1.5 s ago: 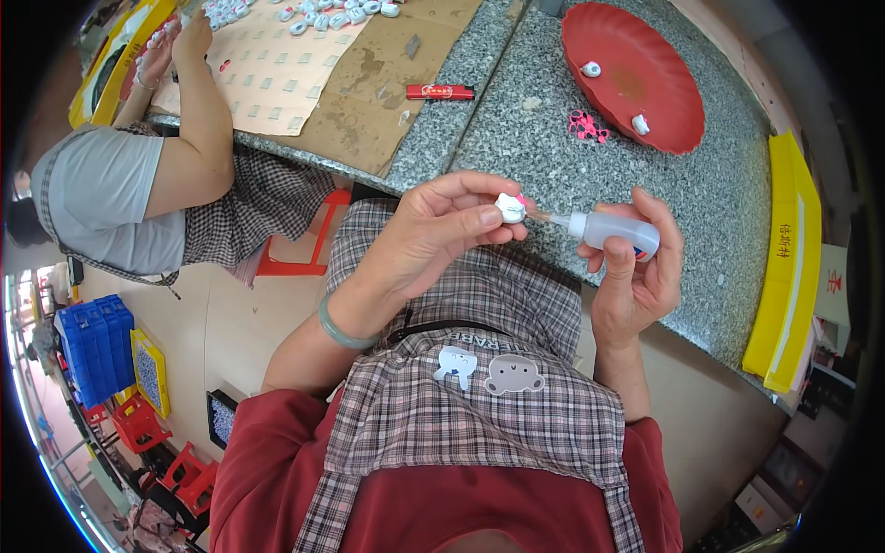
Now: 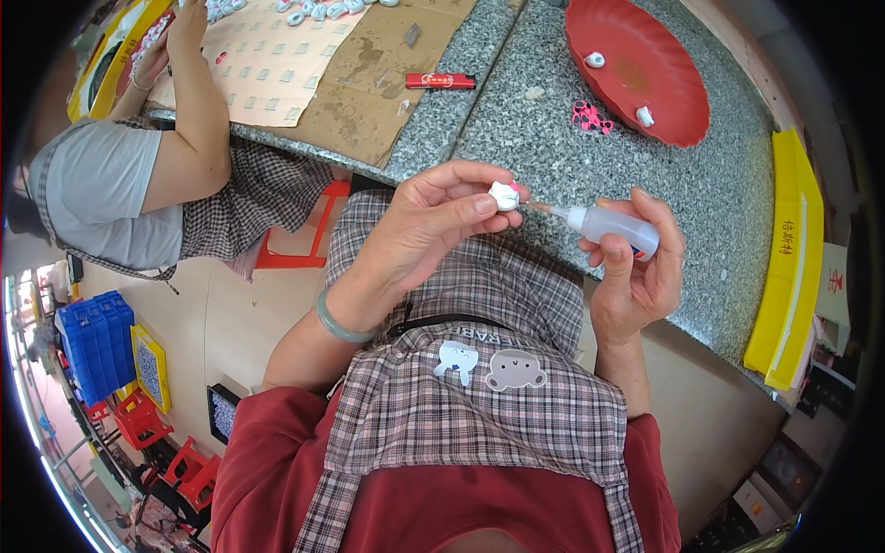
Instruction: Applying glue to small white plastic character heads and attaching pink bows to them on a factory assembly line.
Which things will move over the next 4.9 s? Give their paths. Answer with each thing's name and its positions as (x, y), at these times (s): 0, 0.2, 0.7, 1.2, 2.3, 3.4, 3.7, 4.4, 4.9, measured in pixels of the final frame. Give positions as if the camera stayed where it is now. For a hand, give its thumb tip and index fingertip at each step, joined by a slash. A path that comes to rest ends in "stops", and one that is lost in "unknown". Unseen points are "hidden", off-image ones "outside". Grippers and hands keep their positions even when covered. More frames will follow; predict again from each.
translucent glue bottle: hidden (611, 229) (607, 228) (605, 228) hidden (611, 230) (612, 229) (614, 192) (582, 129)

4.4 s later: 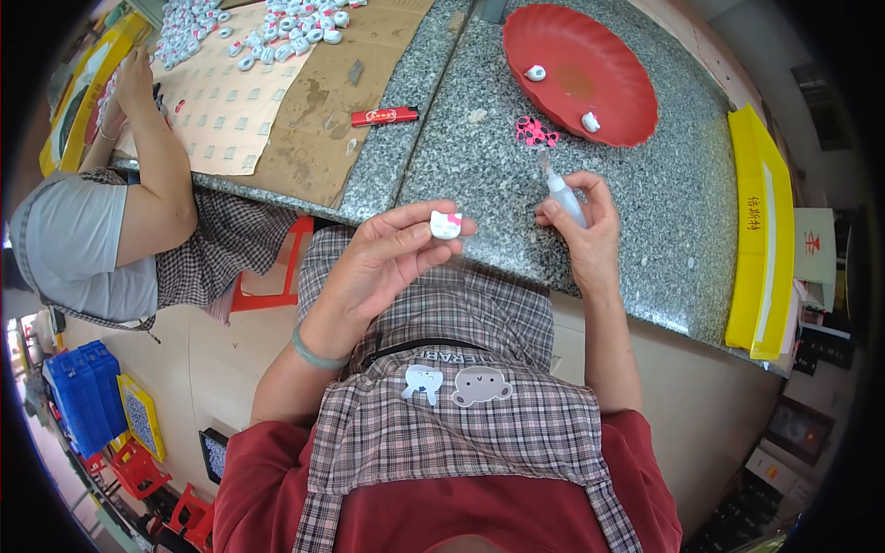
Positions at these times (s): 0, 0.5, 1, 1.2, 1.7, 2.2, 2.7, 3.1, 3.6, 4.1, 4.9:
translucent glue bottle: (566, 202) (529, 144) (536, 142) (554, 140) (541, 145) (512, 154) (549, 212) (518, 234) (510, 238) (504, 251) (502, 248)
tiny pink and black sunglasses piece: hidden hidden hidden hidden hidden hidden (497, 224) (465, 244) (459, 241) hidden hidden
right hand: (548, 203)/(562, 178) (532, 146)/(525, 127) (538, 148)/(528, 135) (549, 142)/(540, 123) (544, 146)/(533, 128) (509, 154)/(513, 142) (511, 219)/(510, 215) (479, 245)/(484, 237) (471, 245)/(477, 244) (469, 241)/(483, 231) (460, 247)/(481, 227)

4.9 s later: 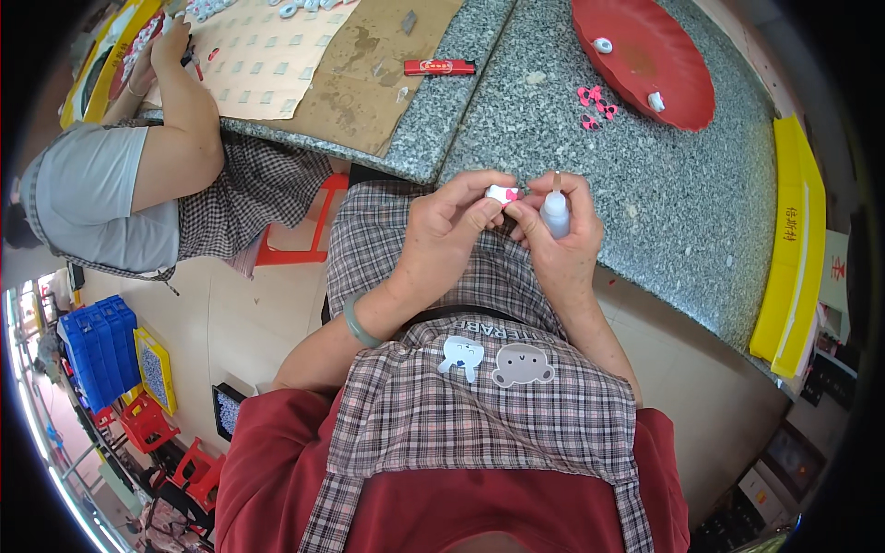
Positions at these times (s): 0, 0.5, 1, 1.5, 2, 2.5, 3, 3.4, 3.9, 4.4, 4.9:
translucent glue bottle: (555, 213) (568, 233) (562, 235) (561, 228) (589, 208) (578, 235) (583, 232) (568, 219) (676, 100) (668, 115) (626, 179)
white plastic cat head: (502, 195) (513, 207) (519, 209) (517, 199) (522, 203) (519, 204) (527, 205) (528, 198) (656, 73) (642, 46) (642, 46)
tiny pink and black sunglasses piece: hidden (510, 218) (516, 213) (522, 208) (529, 203) (522, 195) (531, 213) hidden hidden hidden hidden
left hand: (498, 203)/(507, 179) (495, 206)/(521, 189) (512, 214)/(527, 188) (511, 206)/(525, 184) (506, 196)/(527, 188) (499, 190)/(525, 188) (517, 212)/(532, 179) (515, 214)/(524, 185) (402, 36)/(405, 14) outside (466, 83)/(477, 57)
right hand: (511, 207)/(534, 189) (519, 221)/(552, 198) (516, 223)/(533, 196) (525, 212)/(533, 193) (547, 193)/(545, 189) (527, 223)/(540, 195) (532, 225)/(545, 198) (527, 215)/(541, 183) (658, 84)/(667, 65) (650, 101)/(656, 79) (624, 171)/(620, 134)

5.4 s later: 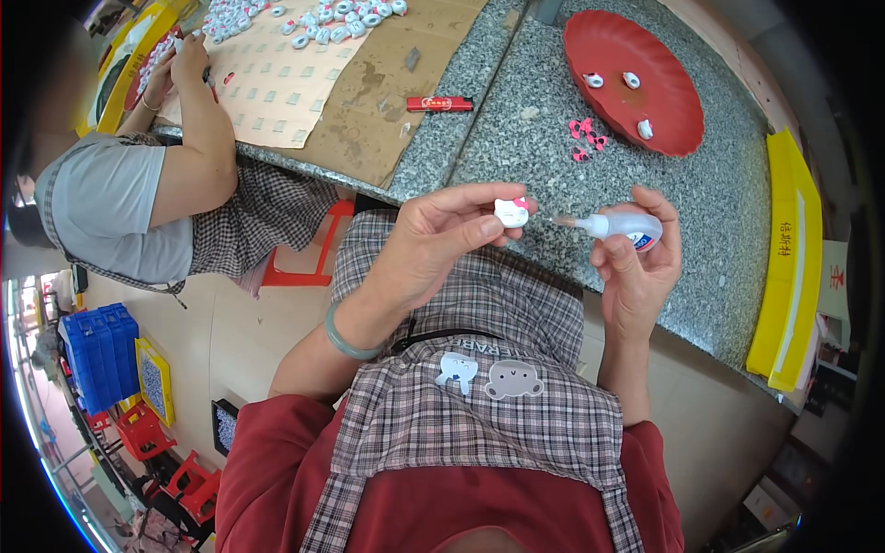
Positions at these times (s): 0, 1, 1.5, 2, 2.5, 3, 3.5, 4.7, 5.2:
translucent glue bottle: (624, 228) (613, 248) (612, 248) (611, 247) (613, 248) (615, 249) (612, 249) (604, 249) (635, 214)
right hand: (624, 228)/(633, 185) (608, 260)/(646, 199) (606, 260)/(643, 200) (601, 257)/(642, 202) unknown

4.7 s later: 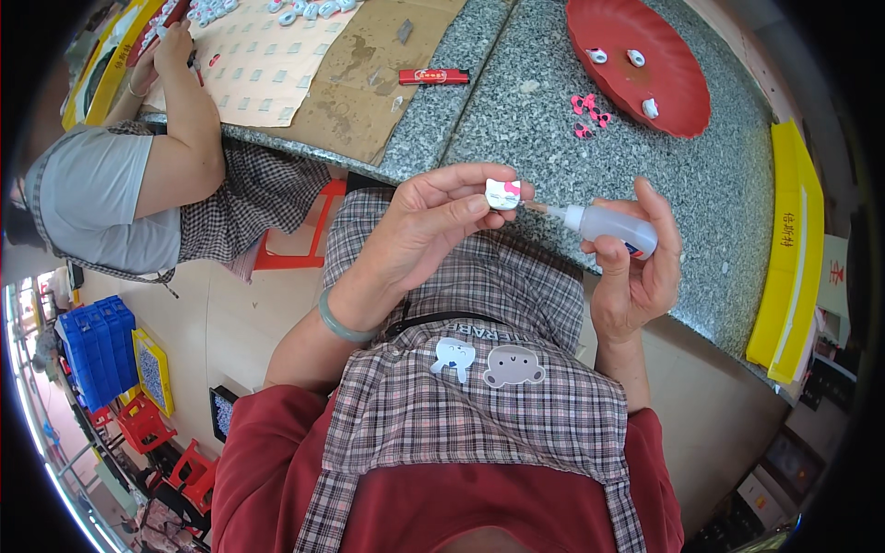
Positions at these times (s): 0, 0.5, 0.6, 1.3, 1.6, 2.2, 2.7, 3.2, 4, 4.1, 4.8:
translucent glue bottle: (613, 229) (642, 195) (637, 186) (605, 142) (605, 192) (573, 217) (561, 222) (551, 226) (558, 221) (564, 221) (559, 228)
white plastic cat head: (503, 194) (505, 185) (505, 185) (502, 186) (511, 192) (517, 207) (514, 207) (509, 209) (508, 221) (513, 225) (519, 219)
tiny pink and black sunglasses piece: hidden hidden hidden (576, 129) (556, 176) (516, 217) (514, 216) (510, 218) (503, 220) (507, 220) (513, 222)
right hand: (606, 238)/(641, 181) (625, 189)/(640, 163) (620, 181)/(632, 161) (593, 141)/(602, 133) (567, 187)/(568, 183) (531, 221)/(537, 216) (520, 221)/(534, 213) (509, 219)/(519, 203) (518, 217)/(520, 205) stops

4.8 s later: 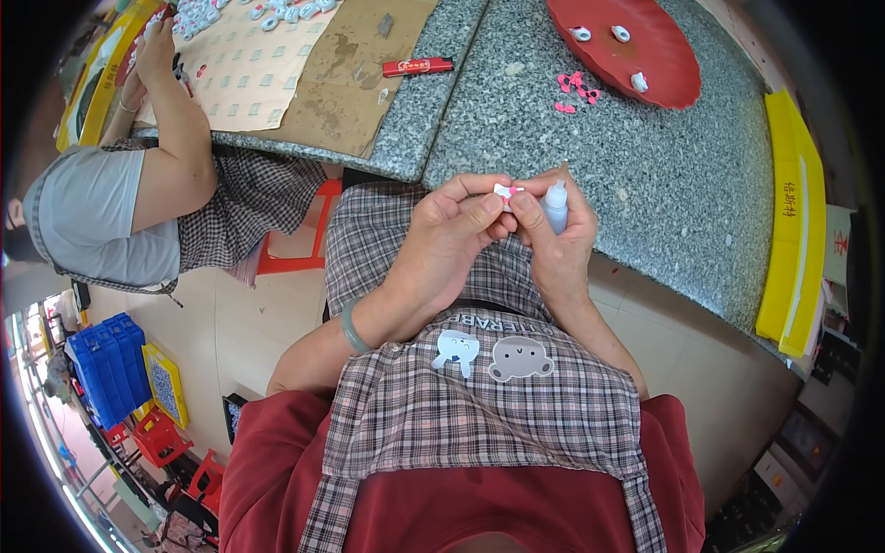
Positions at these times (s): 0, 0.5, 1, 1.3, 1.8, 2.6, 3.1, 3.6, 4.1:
translucent glue bottle: (555, 206) (572, 195) (566, 199) (555, 205) (597, 168) (657, 137) (612, 175) (637, 182) (634, 188)
white plastic cat head: (507, 195) (516, 194) (508, 189) (506, 180) (544, 132) (616, 47) stops
white plastic cat head: hidden hidden hidden hidden hidden outside (507, 160) (512, 174) (510, 176)
tiny pink and black sunglasses piece: (507, 203) (519, 190) (511, 180) (504, 175) hidden hidden hidden hidden hidden
left hand: (496, 197)/(510, 183) (493, 184)/(515, 180) (487, 179)/(505, 183) (492, 175)/(496, 175) (495, 167)/(488, 134) (337, 8)/outside (483, 157)/(514, 131) (491, 165)/(517, 141) (493, 171)/(513, 156)
right hand: (517, 194)/(519, 190) (539, 182)/(532, 187) (535, 184)/(524, 177) (510, 200)/(516, 171) (561, 154)/(569, 132) (629, 122)/(639, 104) (622, 167)/(614, 145) (631, 177)/(649, 153) (620, 187)/(644, 155)

